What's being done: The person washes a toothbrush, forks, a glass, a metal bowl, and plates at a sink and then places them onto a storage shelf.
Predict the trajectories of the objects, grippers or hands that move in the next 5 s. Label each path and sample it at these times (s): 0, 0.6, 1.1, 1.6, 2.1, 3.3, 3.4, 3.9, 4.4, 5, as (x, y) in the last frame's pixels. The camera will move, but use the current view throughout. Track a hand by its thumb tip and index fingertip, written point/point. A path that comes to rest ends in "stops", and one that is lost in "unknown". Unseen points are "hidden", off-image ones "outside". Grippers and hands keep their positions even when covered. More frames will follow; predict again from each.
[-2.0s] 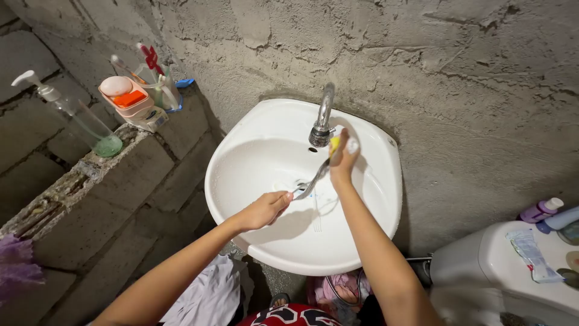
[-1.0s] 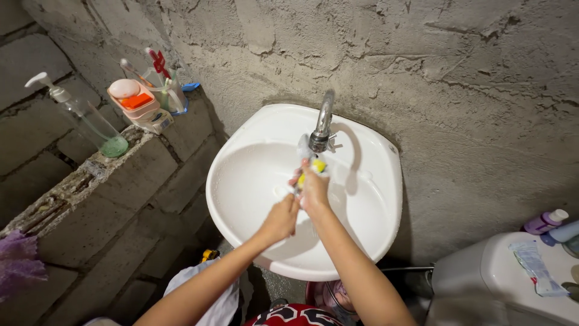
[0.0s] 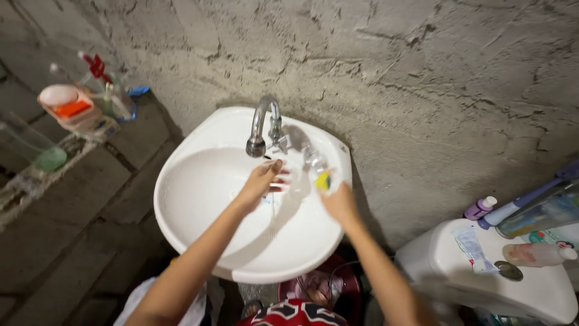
yellow and green sponge: (323, 181) (310, 160) (279, 187) (267, 182) (265, 178) (315, 148) (313, 148) (266, 177) (265, 175) (259, 174)
metal spoon and fork: (316, 164) (314, 148) (317, 160) stops
white plastic fork: hidden hidden hidden (255, 190) (254, 186) (310, 132) (309, 131) (312, 147) stops
white plastic spoon with blue-patterned handle: hidden hidden hidden hidden hidden hidden hidden hidden (251, 186) (245, 198)
left hand: (273, 165)/(282, 164) (262, 202)/(267, 201) (263, 208)/(265, 205) (242, 210)/(248, 217) (252, 209)/(257, 213) (257, 197)/(247, 207) (253, 203)/(247, 205) (263, 204)/(265, 206) (246, 191)/(249, 207) (242, 209)/(243, 218)
right hand: (318, 186)/(324, 173) (312, 163)/(317, 148) (264, 188)/(275, 187) (276, 157)/(266, 163) (269, 154)/(262, 166) (317, 151)/(322, 144) (314, 152)/(319, 143) (250, 177)/(261, 175) (263, 153)/(260, 163) (244, 149)/(244, 162)

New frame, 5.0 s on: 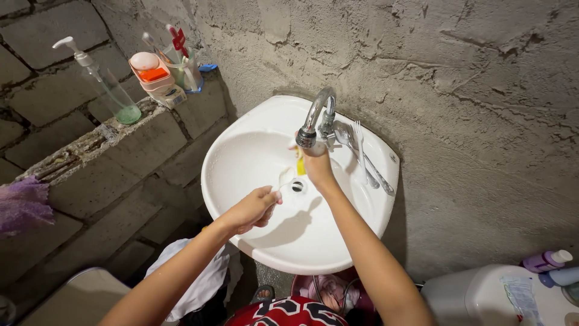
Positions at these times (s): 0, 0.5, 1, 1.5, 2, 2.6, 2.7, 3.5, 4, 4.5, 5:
yellow and green sponge: (301, 164) (295, 164) (287, 175) (287, 184) (306, 187) (286, 165) (283, 169) (302, 165) (308, 162) (311, 150) (326, 128)
white plastic spoon with blue-patterned handle: (283, 184) (290, 185) (286, 159) (286, 165) (278, 169) (276, 181) (273, 183) (282, 179) (291, 181) (297, 181) (292, 198)
left hand: (279, 193)/(278, 202) (287, 192)/(287, 194) (275, 172)/(279, 201) (280, 144)/(292, 153) (276, 159)/(286, 167) (285, 190)/(285, 177) (286, 190)/(288, 176) (273, 177)/(273, 187) (285, 183)/(292, 190) (293, 173)/(304, 186) (300, 188)/(307, 175)
right hand: (293, 137)/(289, 149) (312, 141)/(305, 149) (281, 152)/(274, 160) (284, 167)/(280, 172) (292, 188)/(306, 183) (278, 171)/(292, 156) (281, 176)/(282, 169) (310, 155)/(309, 151) (317, 147)/(311, 150) (323, 128)/(318, 137) (319, 136)/(321, 130)

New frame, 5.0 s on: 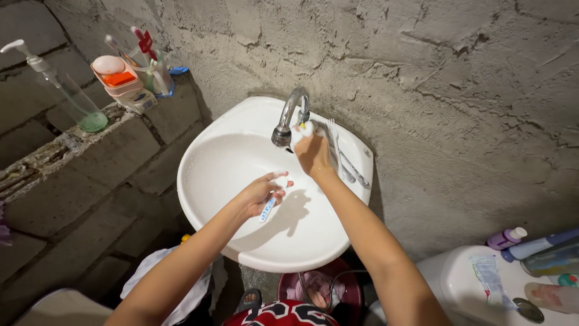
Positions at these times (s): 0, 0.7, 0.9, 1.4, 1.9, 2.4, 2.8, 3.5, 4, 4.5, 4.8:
yellow and green sponge: (302, 128) (274, 164) (274, 156) (275, 139) (275, 123) stops
metal spoon and fork: (346, 161) (346, 161) (346, 161) (346, 161) (327, 138) (304, 186) (279, 200) (283, 216) (286, 203) (291, 204) (295, 205)
white plastic fork: (336, 145) (336, 145) (336, 145) (336, 145) (335, 138) (301, 196) hidden hidden hidden (294, 201) (291, 197)
white plastic spoon with blue-patterned handle: (272, 199) (278, 205) (278, 206) (273, 205) (279, 192) (279, 173) (262, 179) (276, 201) (270, 179) (272, 174) (275, 179)
left hand: (280, 188)/(286, 176) (286, 186)/(285, 185) (288, 192)/(293, 190) (284, 171)/(288, 184) (298, 174)/(301, 174) (296, 164)/(296, 166) (265, 161)/(271, 158) (277, 161)/(284, 164) (275, 158)/(278, 156) (273, 155)/(267, 156) (280, 161)/(278, 165)
right hand: (296, 136)/(298, 131) (275, 160)/(271, 150) (259, 155)/(267, 163) (263, 140)/(253, 116) (332, 156)/(343, 151) (307, 190)/(313, 183) (272, 189)/(282, 192) (260, 150)/(263, 148) (274, 170)/(283, 160) (281, 190)/(282, 181) (288, 197)/(284, 196)

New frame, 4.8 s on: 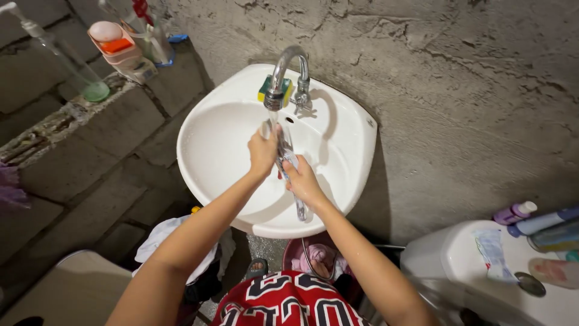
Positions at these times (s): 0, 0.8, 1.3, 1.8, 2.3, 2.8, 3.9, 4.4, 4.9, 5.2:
metal spoon and fork: (289, 172) (274, 171) (281, 175) (259, 160) (261, 143) (293, 163) (283, 165) (274, 167) (280, 170) (275, 165)
white plastic fork: (288, 165) (279, 154) (288, 155) (275, 164) (287, 151) (300, 137) (292, 146) (285, 142) (288, 149) (275, 148)
white plastic spoon with blue-patterned handle: (272, 147) (262, 149) (274, 148) (258, 136) (240, 123) (278, 135) (274, 143) (262, 137) (265, 146) (258, 131)
left hand: (277, 129)/(276, 133) (271, 130)/(271, 125) (283, 130)/(284, 134) (265, 114)/(268, 108) (241, 100)/(240, 93) (285, 118)/(286, 118) (279, 122)/(291, 127) (265, 118)/(262, 122) (269, 128)/(271, 129) (263, 113)/(254, 108)
right hand: (284, 164)/(281, 164) (273, 148)/(265, 157) (287, 154)/(275, 160) (264, 132)/(255, 133) (249, 111)/(244, 122) (295, 135)/(287, 139) (288, 140)/(277, 150) (278, 137)/(271, 147) (281, 135)/(272, 157) (268, 142)/(261, 148)

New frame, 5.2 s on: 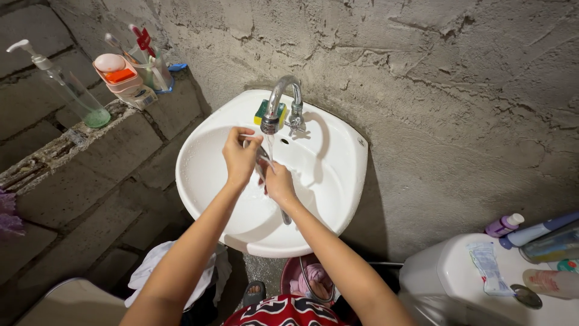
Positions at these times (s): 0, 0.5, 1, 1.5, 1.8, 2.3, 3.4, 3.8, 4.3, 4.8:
metal spoon and fork: (272, 184) (288, 183) (271, 186) (270, 192) (276, 182) (279, 186) (270, 192) (275, 181) (271, 183) (265, 182)
white plastic fork: (272, 168) hidden hidden hidden (292, 196) (289, 192) (305, 177) (298, 153) (288, 123) hidden
white plastic spoon with blue-patterned handle: (256, 152) (254, 155) (252, 158) (248, 149) (270, 179) (270, 199) (269, 191) (270, 195) (268, 189) (265, 188)
left hand: (260, 135)/(252, 131) (290, 149)/(294, 130) (255, 133)/(252, 134) (242, 145)/(248, 141) (264, 146)/(267, 143) (273, 173)/(271, 168) (277, 160)/(280, 172) (285, 167)/(287, 154) (276, 149)/(282, 150) (256, 143)/(272, 151)
right hand: (265, 162)/(259, 168) (296, 152)/(289, 150) (271, 138)/(269, 135) (243, 147)/(244, 144) (256, 140)/(255, 152) (259, 142)/(253, 158) (257, 139)/(266, 155) (274, 113)/(285, 116) (292, 121)/(292, 119) (302, 132)/(300, 129)

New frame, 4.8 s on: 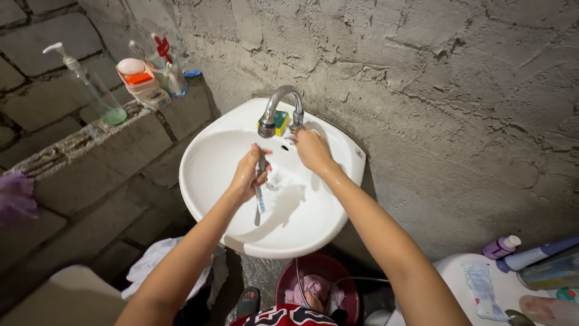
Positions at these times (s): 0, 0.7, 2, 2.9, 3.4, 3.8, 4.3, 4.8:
metal spoon and fork: (260, 183) (254, 206) outside outside outside outside outside outside
white plastic spoon with blue-patterned handle: (260, 189) (260, 219) outside outside outside outside outside outside
left hand: (253, 146)/(269, 155) (229, 177)/(249, 169) outside outside outside outside outside outside
right hand: (298, 139)/(296, 135) (250, 212)/(251, 204) outside outside outside outside outside outside

